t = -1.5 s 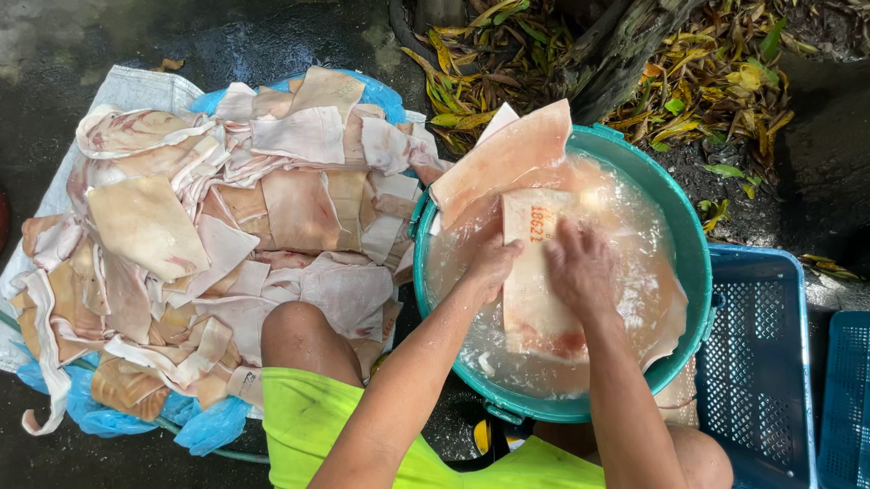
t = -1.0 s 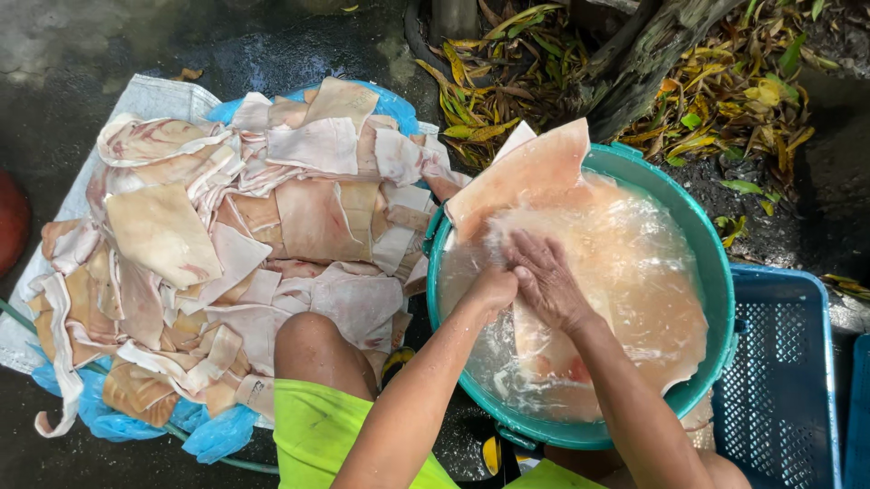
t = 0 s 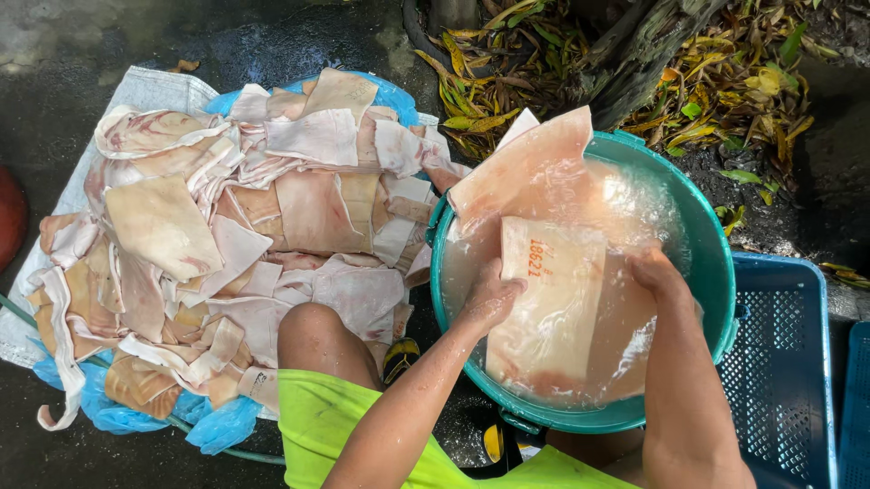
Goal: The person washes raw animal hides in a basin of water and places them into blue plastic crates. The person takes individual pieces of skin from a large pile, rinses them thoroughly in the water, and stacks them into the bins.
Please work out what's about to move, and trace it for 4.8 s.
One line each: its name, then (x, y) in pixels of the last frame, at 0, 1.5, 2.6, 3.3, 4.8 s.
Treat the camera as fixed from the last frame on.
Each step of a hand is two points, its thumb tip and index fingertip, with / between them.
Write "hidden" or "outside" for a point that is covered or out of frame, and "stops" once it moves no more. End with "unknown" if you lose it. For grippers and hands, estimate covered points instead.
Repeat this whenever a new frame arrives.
pale hide with red number stamp: (546, 306) (536, 284) (493, 231) hidden (534, 383)
tan hide with white underside: (628, 319) (694, 246) (533, 325) (537, 364) hidden
pale pink square hide: hidden hidden (562, 236) (561, 257) (546, 272)
left hand: (522, 282)/(518, 273) (511, 271)/(507, 268) (491, 241)/(507, 244) (522, 252)/(513, 237) (502, 258)/(499, 240)
right hand: (625, 254)/(642, 255) (761, 191)/(775, 188) (597, 248)/(592, 231) (638, 314)/(628, 292) (732, 265)/(725, 237)

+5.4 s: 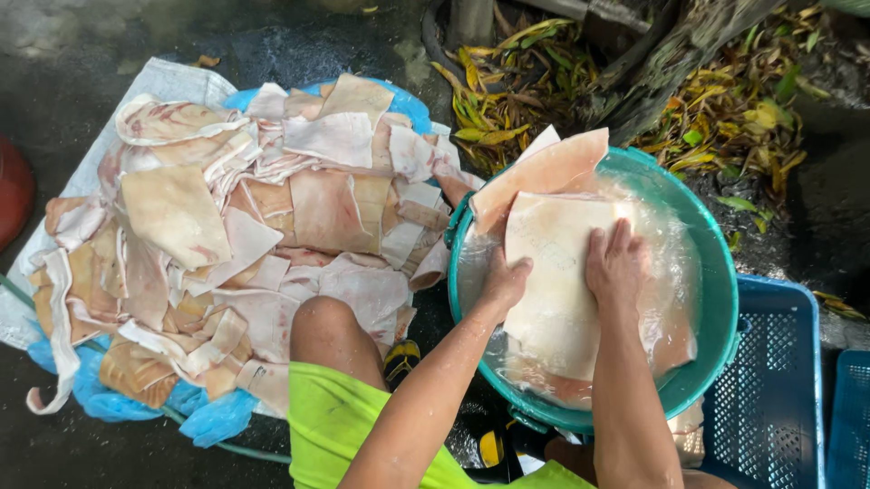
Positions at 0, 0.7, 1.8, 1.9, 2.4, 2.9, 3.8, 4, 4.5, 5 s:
pale hide with red number stamp: (546, 383) (559, 387) (536, 355) (549, 351) hidden hidden hidden hidden hidden hidden
cream hide with faint grey stamp: (560, 283) (559, 282) (579, 275) (593, 269) outside (735, 354) hidden hidden hidden hidden
salmon-pink hide: (544, 170) (544, 170) (544, 170) (544, 170) (544, 170) (544, 170) (544, 170) (555, 182) (557, 198) (561, 203)
left hand: (529, 264)/(513, 251) (505, 248)/(512, 252) (569, 269)/(568, 251) (581, 264)/(573, 245) outside (803, 349)/(797, 305) (537, 255)/(531, 214) (551, 298)/(533, 230) (547, 299)/(522, 234) (540, 303)/(518, 243)
right hand: (578, 241)/(608, 226) (570, 244)/(579, 226) (622, 274)/(614, 261) (636, 276)/(633, 254) outside (685, 402)/(692, 403) (591, 287)/(597, 240) (594, 290)/(598, 244) (575, 282)/(593, 258) (580, 301)/(591, 277)

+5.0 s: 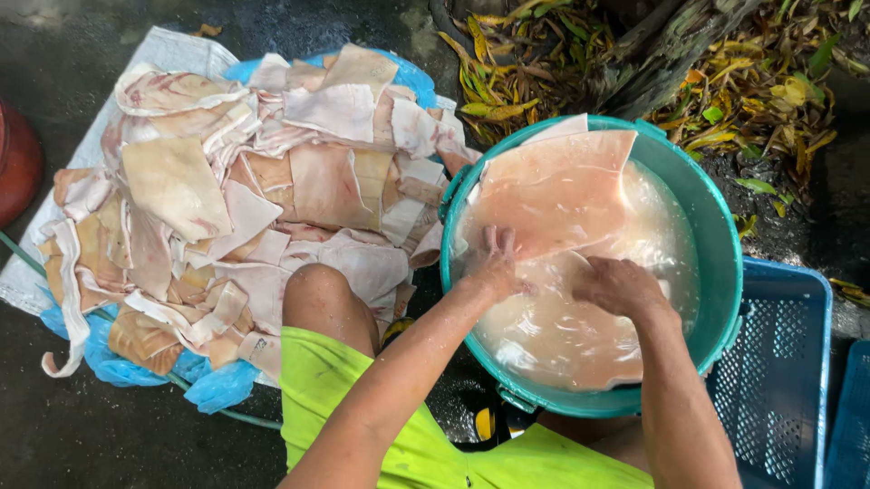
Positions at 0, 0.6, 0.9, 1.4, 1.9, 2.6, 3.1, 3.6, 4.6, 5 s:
pinkish-white hide with small red spot: (578, 299) (633, 233) (582, 264) (584, 252) (570, 258) (577, 247) (703, 210) (575, 244) (566, 249) (557, 248)
salmon-pink hide: (555, 193) (560, 164) stops
left hand: (534, 295)/(514, 233) (552, 237)/(548, 223) (511, 209)/(491, 193) (514, 241)/(511, 224) (501, 230)/(499, 228) (516, 213)/(524, 210) (561, 197)/(546, 189) (512, 237)/(505, 225) (506, 234)/(507, 228) (506, 224)/(506, 220)
right hand: (576, 294)/(589, 270) (707, 267)/(708, 241) (595, 300)/(575, 278) (526, 247)/(537, 219) (552, 239)/(556, 214) (516, 309)/(559, 239) (793, 256)/(803, 211) (573, 251)/(605, 230) (542, 235)/(549, 215) (605, 226)/(618, 230)

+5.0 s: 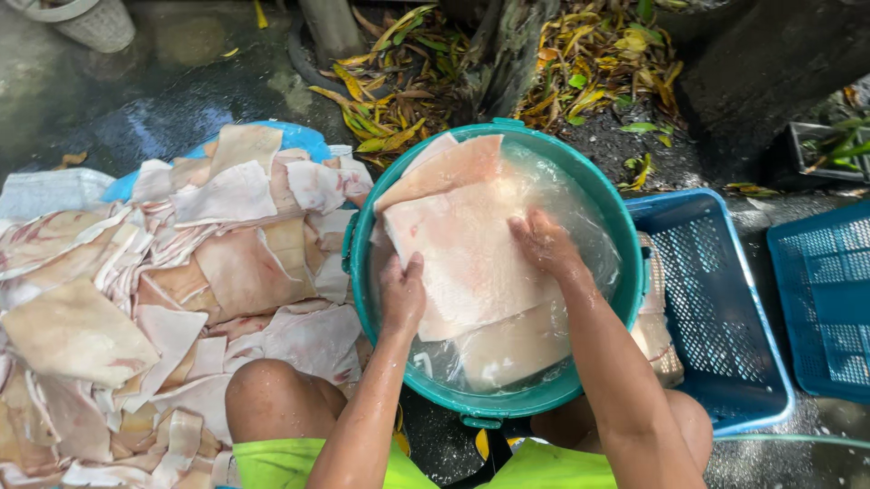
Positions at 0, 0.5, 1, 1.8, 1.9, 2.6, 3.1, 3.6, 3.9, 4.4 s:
pinkish-white hide with small red spot: (473, 258) (518, 222) (748, 309) (645, 301) stops
salmon-pink hide: (446, 168) (446, 168) (446, 168) (446, 168) (446, 168) (472, 226) (470, 223) (464, 249) (472, 263) (468, 250)
left hand: (417, 254)/(419, 248) (525, 212)/(532, 198) (773, 304)/(780, 292) (444, 253)/(408, 202) (443, 256)/(388, 198) (436, 233)/(434, 222) (429, 241)/(430, 229) (440, 271)/(442, 279) (436, 279)/(439, 288) (434, 271)/(424, 282)
right hand: (512, 220)/(527, 218) (560, 211)/(535, 225) (825, 351)/(790, 323) (734, 298)/(739, 289) (726, 260)/(730, 249) (515, 210)/(521, 187) (447, 270)/(438, 237) (450, 238)/(454, 214) (441, 237)/(436, 217) (465, 207)/(467, 195)

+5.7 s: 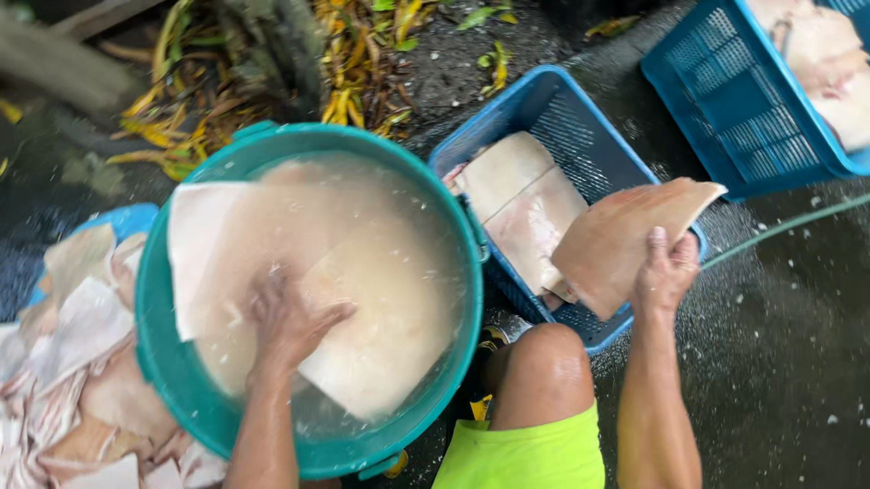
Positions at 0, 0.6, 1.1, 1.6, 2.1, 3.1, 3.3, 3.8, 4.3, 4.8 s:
salmon-pink hide: (628, 242) (578, 260) (582, 251) stops
large cream rectangular hide: (381, 340) (343, 365) (356, 356) (356, 347) (189, 317) (354, 259) (350, 262) (337, 270) (274, 221) (328, 273)
left hand: (354, 309)/(283, 261) (320, 320)/(271, 292) (317, 333)/(294, 311) (333, 339)/(326, 321) (211, 342)/(112, 299) (279, 280)/(291, 269) (269, 276)/(297, 262) (256, 278)/(292, 257) (259, 276)/(277, 249) (303, 276)/(302, 267)
right hand: (657, 228)/(660, 225) (584, 294)/(599, 280) (615, 229)/(618, 215) (373, 317)/(343, 272) (371, 304)/(360, 296) (319, 243)/(316, 210) (318, 292)/(295, 258) (330, 325)/(298, 275) (338, 196)/(305, 163) (332, 256)/(334, 205)

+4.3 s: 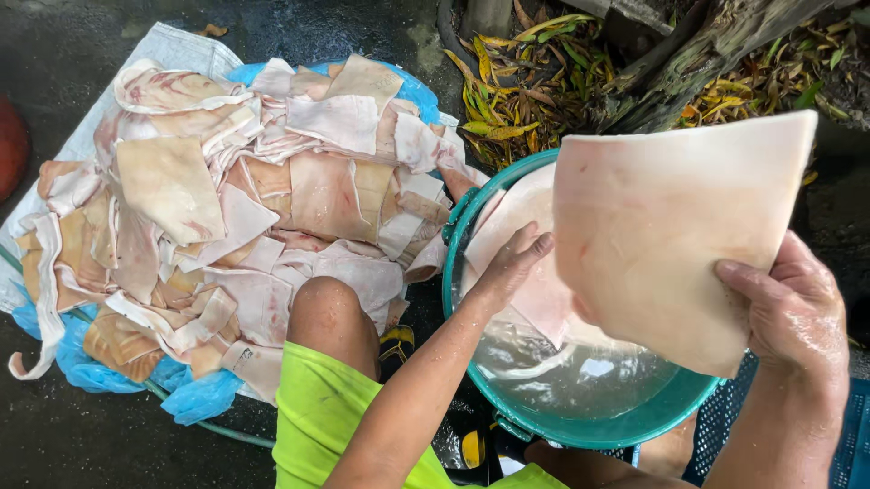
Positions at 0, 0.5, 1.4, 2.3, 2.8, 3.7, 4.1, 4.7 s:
large cream rectangular hide: (673, 238) (567, 277) (551, 232) (485, 263) (482, 252) hidden hidden hidden
white-pink hide: (523, 258) (523, 258) (604, 311) (589, 300) hidden hidden hidden hidden
peach hide with smudged red stamp: hidden hidden (627, 351) (650, 264) (587, 262) (632, 272) (680, 260) (855, 466)
left hand: (547, 236)/(534, 222) (526, 254)/(521, 246) (539, 222)/(539, 215) (542, 242)/(540, 240) (544, 240)/(538, 237) (545, 241)/(540, 216) (586, 240)/(601, 198) (785, 401)/(798, 385)
right hand: (724, 265)/(728, 227) (568, 266)/(599, 237) (589, 258)/(605, 252) (587, 274)/(589, 262) (542, 263)/(569, 229) (636, 287)/(648, 279) (699, 286)/(702, 277) outside

